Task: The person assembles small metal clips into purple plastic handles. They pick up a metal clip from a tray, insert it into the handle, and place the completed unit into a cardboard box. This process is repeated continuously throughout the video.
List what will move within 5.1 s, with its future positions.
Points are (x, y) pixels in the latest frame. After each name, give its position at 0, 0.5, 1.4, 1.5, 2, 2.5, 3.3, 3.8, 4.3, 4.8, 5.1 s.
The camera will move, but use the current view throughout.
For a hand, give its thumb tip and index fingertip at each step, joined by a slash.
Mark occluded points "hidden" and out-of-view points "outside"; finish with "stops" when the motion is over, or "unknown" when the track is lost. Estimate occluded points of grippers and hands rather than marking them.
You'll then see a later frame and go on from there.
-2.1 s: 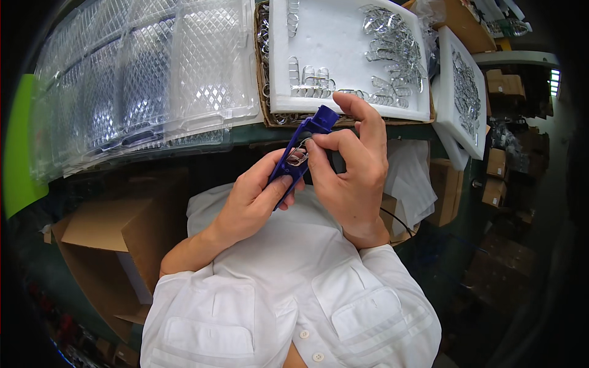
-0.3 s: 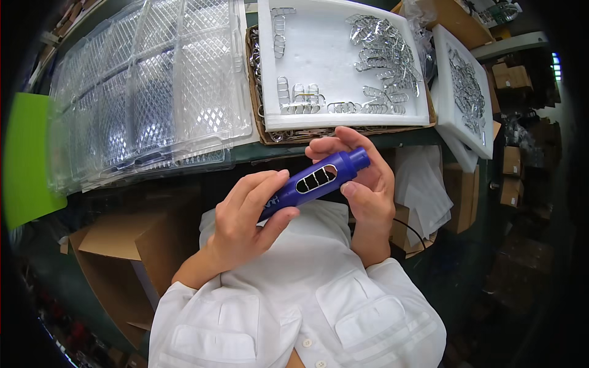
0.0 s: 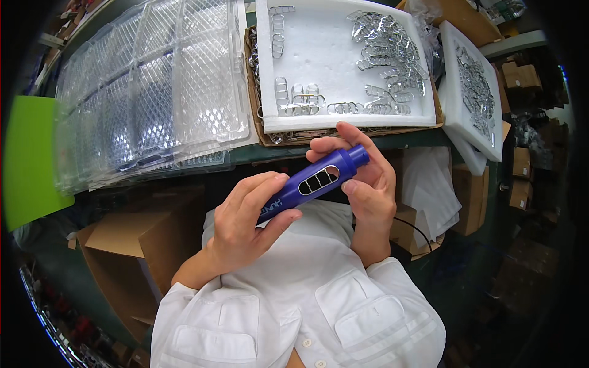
purple plastic handle: (308, 184) (350, 3) hidden hidden hidden hidden hidden hidden hidden hidden hidden
oval metal clip: (318, 180) outside hidden hidden hidden hidden hidden hidden hidden hidden hidden
white foam sheet: (149, 276) (162, 272) (170, 269) (173, 267) (165, 260) (145, 276) (461, 184) (444, 210) (446, 199) stops
left hand: (294, 212)/(283, 175) (338, 27)/outside (186, 276)/(167, 270) (190, 274)/(170, 268) (166, 274)/(162, 274) (121, 317)/(115, 313) (230, 242)/(229, 206) (59, 230)/(53, 226) (186, 268)/(182, 267) (173, 272)/(168, 270) (179, 271)/(174, 269)
right hand: (348, 187)/(340, 122) (385, 161)/(394, 115) (317, 157)/(308, 135) (313, 153)/(303, 130) (305, 157)/(298, 137) (299, 169)/(290, 142) (454, 216)/(457, 211) (426, 187)/(429, 189) (447, 138)/(448, 128) (376, 58)/(375, 50) (373, 65)/(369, 57)

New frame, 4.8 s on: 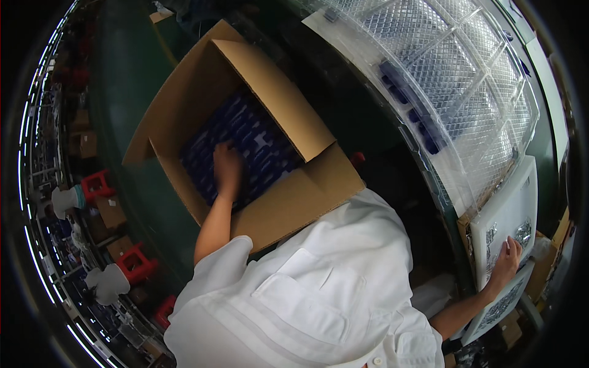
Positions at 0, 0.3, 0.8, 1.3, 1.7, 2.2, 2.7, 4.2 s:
purple plastic handle: hidden hidden (210, 135) (459, 219) (469, 249) (460, 264) (462, 269) (466, 286)
oval metal clip: hidden hidden hidden (486, 251) (489, 273) (472, 284) (469, 273) (468, 287)
left hand: (233, 151)/(232, 145) (239, 155)/(237, 149) (207, 124)/(212, 116) (468, 223)/(468, 204) (474, 252)/(476, 242) (450, 265)/(467, 257) (447, 265)/(460, 265) (455, 283)/(479, 272)
right hand: (507, 244)/(511, 239) (503, 244)/(506, 238) (502, 257)/(506, 252) (488, 252)/(490, 249) (488, 280)/(492, 274) (473, 286)/(482, 285) (471, 278)/(479, 279) (471, 284)/(484, 290)

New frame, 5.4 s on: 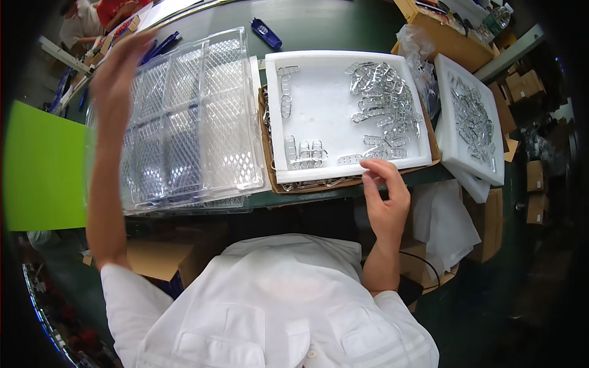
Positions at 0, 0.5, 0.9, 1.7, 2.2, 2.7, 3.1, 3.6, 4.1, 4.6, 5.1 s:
purple plastic handle: hidden hidden hidden hidden hidden hidden (160, 313) (175, 205) (376, 127) (331, 185) (309, 178)
oval metal clip: hidden hidden (340, 106) (316, 118) (317, 116) (317, 115) (317, 111) (326, 152) (437, 159) (335, 178) (308, 176)
left hand: (133, 54)/(145, 37) (162, 296)/(157, 293) (193, 296)/(190, 292) (203, 293)/(195, 289) (202, 293)/(200, 285) (195, 300)/(189, 289) (152, 312)/(156, 304) (156, 201)/(189, 199) (367, 131)/(390, 121) (314, 204)/(333, 173) (306, 194)/(319, 181)
right hand: (365, 177)/(366, 165) (308, 137)/(299, 128) (350, 112)/(350, 107) (325, 123)/(320, 111) (317, 117)/(319, 109) (321, 116)/(317, 109) (328, 119)/(331, 115) (336, 148)/(340, 142) (442, 165)/(445, 163) (353, 169)/(357, 161) (322, 170)/(325, 163)

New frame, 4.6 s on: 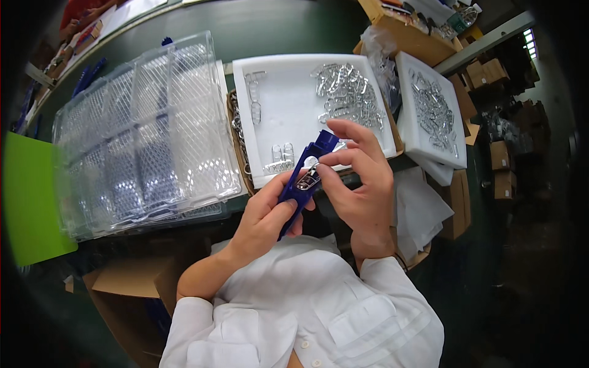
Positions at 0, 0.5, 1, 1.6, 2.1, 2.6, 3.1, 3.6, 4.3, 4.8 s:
purple plastic handle: (304, 184) (282, 180) (285, 186) (300, 203) (300, 198) (307, 192) (312, 199) (302, 176) hidden hidden
oval metal clip: (309, 178) (281, 179) (285, 182) (302, 194) (306, 195) (311, 189) (314, 195) (304, 177) hidden hidden
left hand: (291, 204)/(304, 173) (280, 195)/(291, 182) (282, 192)/(286, 186) (282, 227)/(284, 188) (283, 221)/(281, 191) (290, 219)/(299, 196) (293, 226)/(298, 196) (278, 200)/(280, 170) (75, 135)/(75, 116) (169, 314)/(165, 309)
right hand: (324, 169)/(328, 161) (294, 171)/(297, 165) (293, 175)/(292, 161) (317, 190)/(319, 176) (319, 185)/(320, 175) (323, 177)/(322, 166) (328, 185)/(328, 174) (324, 175)/(324, 154) (313, 137)/(310, 125) (274, 98)/(272, 92)

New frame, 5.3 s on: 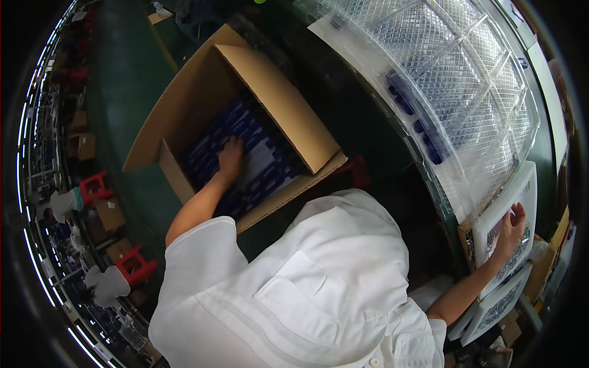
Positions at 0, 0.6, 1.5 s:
oval metal clip: (511, 213) (504, 223) (495, 266)
left hand: (246, 157)/(242, 144) (234, 165)/(235, 161) (461, 179)/(477, 204)
right hand: (511, 209)/(515, 202) (505, 230)/(509, 227) (496, 272)/(504, 269)

